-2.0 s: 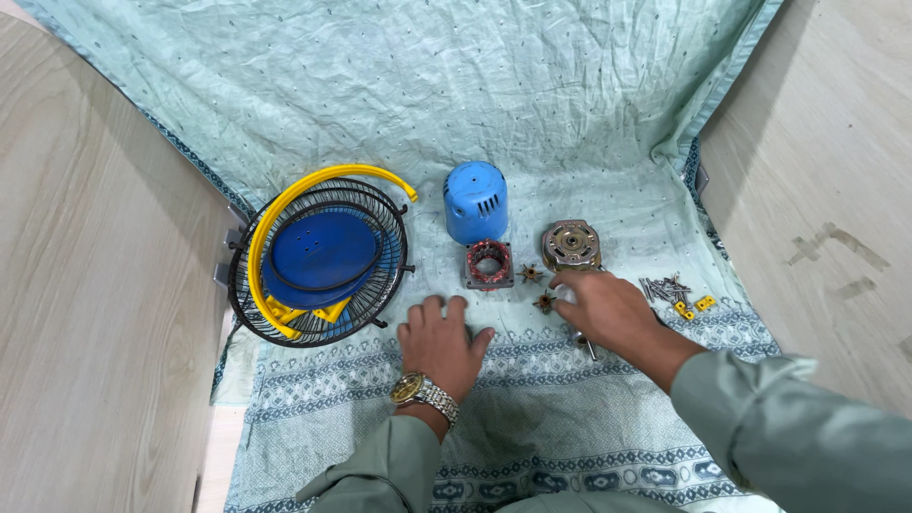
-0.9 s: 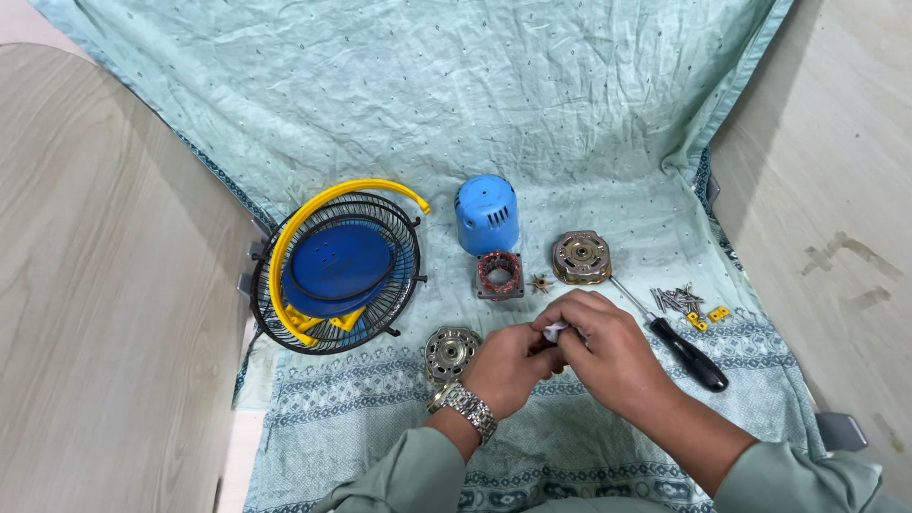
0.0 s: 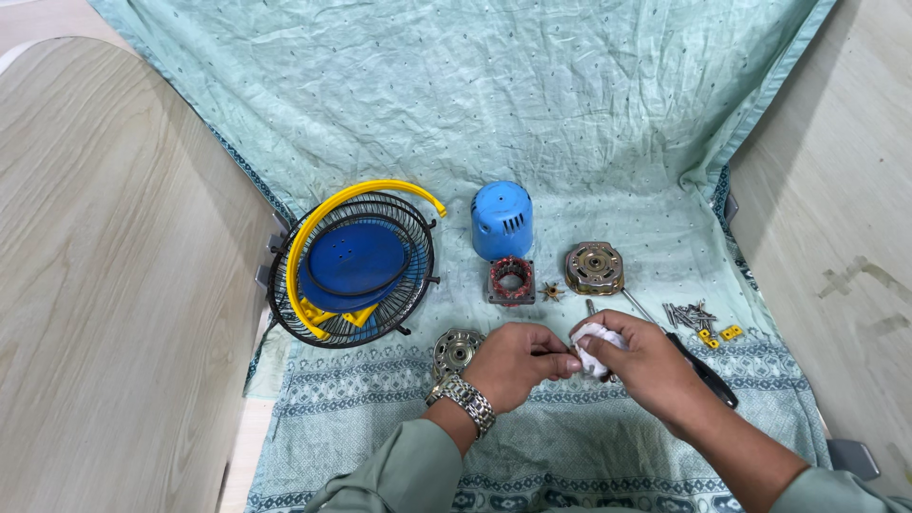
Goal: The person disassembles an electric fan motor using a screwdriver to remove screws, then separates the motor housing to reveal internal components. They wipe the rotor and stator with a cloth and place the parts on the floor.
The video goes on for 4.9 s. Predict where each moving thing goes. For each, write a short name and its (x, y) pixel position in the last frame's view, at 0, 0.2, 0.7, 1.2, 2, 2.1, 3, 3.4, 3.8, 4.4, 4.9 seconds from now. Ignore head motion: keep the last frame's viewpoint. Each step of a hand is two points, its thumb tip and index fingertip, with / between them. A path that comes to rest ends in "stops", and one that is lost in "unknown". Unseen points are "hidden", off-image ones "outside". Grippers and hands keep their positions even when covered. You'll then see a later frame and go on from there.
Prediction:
white cloth: (597, 346) (593, 357) (605, 355) (598, 348) (591, 349) (594, 350) (584, 344) (595, 337) (588, 326) (579, 327) (579, 326)
star-shaped brass retainer: (573, 351) (567, 355) (575, 345) (572, 339) hidden hidden hidden (567, 327) (554, 319) hidden hidden
left hand: (573, 367)/(568, 364) (564, 369)/(560, 362) (571, 352)/(569, 351) (570, 348)/(562, 340) (566, 327)/(558, 366) (567, 327)/(562, 364) (554, 308)/(548, 325) (558, 313)/(544, 331) (547, 303)/(539, 314) (551, 288)/(556, 320) (542, 276)/(556, 310)
right hand: (578, 344)/(569, 347) (577, 360)/(568, 355) (592, 355)/(579, 342) (583, 348)/(572, 332) (575, 343)/(570, 333) (575, 344)/(569, 334) (572, 346)/(571, 322) (579, 334)/(575, 325) (577, 329)/(571, 305) (563, 323)/(572, 298) (559, 323)/(557, 309)

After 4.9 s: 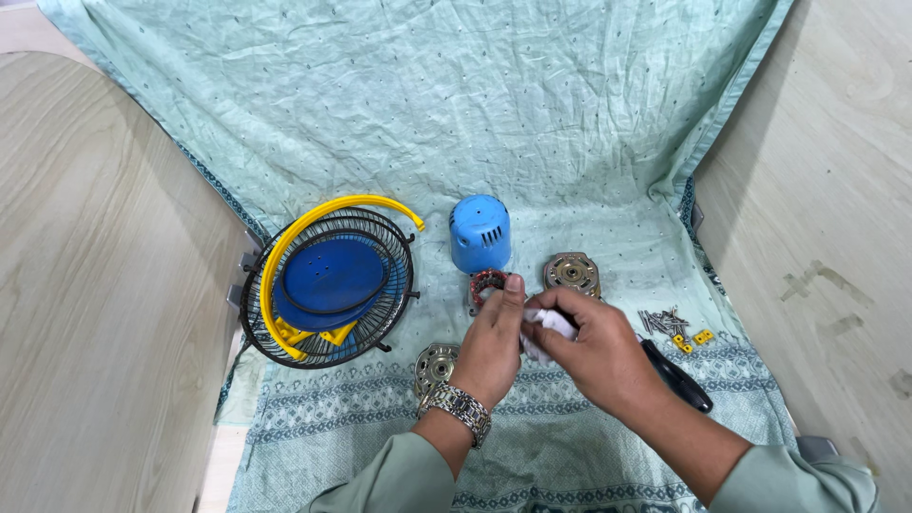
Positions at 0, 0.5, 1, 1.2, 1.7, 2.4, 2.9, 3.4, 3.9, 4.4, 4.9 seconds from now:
white cloth: (549, 331) (555, 332) (570, 325) (584, 297) (569, 326) (558, 328) (559, 322) (591, 333) (557, 300) (547, 303) (567, 300)
left hand: (511, 283)/(526, 316) (530, 293)/(530, 304) (542, 318)/(534, 307) (539, 311)/(527, 290) (543, 320)/(542, 313) (524, 308)/(524, 307) (530, 310)/(526, 313) (522, 332)/(507, 326) (526, 357)/(529, 337) (525, 329)/(523, 328) (518, 314)/(524, 322)
right hand: (529, 328)/(527, 315) (540, 323)/(535, 315) (555, 314)/(551, 318) (575, 284)/(563, 283) (555, 323)/(556, 308) (544, 324)/(534, 314) (547, 318)/(540, 305) (590, 321)/(577, 312) (546, 312)/(554, 298) (530, 310)/(534, 288) (550, 285)/(540, 278)

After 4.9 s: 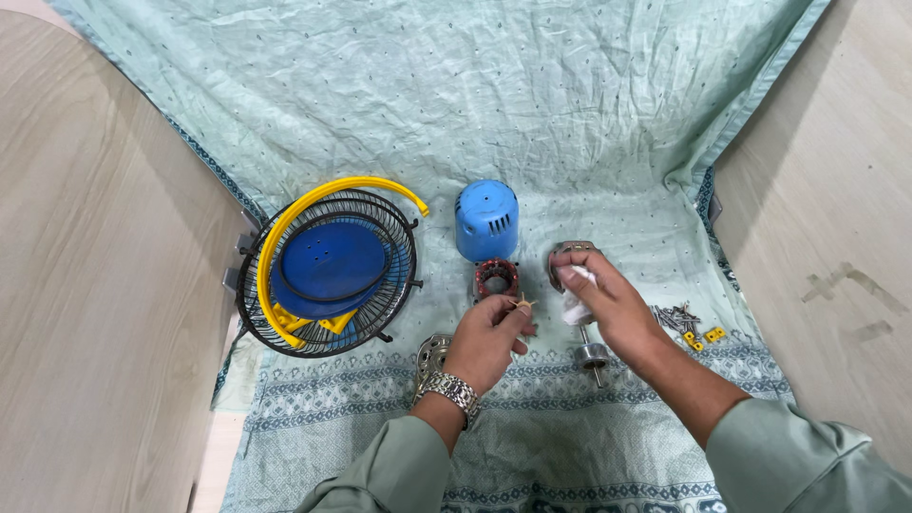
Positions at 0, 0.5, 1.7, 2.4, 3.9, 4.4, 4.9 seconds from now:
white cloth: (577, 295) (537, 315) (545, 319) (536, 327) (555, 329) (558, 311) (556, 334)
star-shaped brass retainer: (523, 304) (514, 305) hidden hidden (531, 333) (522, 303) (517, 305)
left hand: (526, 308)/(531, 316) (510, 309)/(521, 327) (493, 307)/(504, 315) (514, 308)/(527, 318) (524, 318)/(530, 328) (510, 300)/(520, 307) (526, 316)/(532, 323)
right hand: (560, 279)/(549, 272) (536, 316)/(522, 297) (545, 317)/(541, 296) (540, 327)/(539, 308) (546, 330)/(549, 313) (562, 305)/(550, 295) (552, 335)/(550, 312)

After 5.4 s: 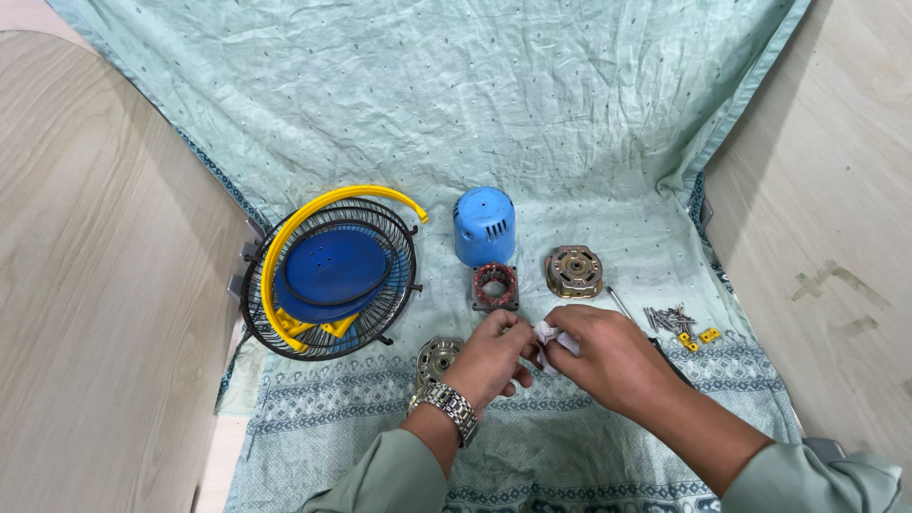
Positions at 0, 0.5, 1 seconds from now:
white cloth: (554, 338) (567, 324) (568, 323)
left hand: (531, 327)/(531, 335) (502, 303)/(501, 311) (536, 321)/(528, 314)
right hand: (550, 348)/(550, 329) (556, 325)/(557, 312) (558, 325)/(559, 307)

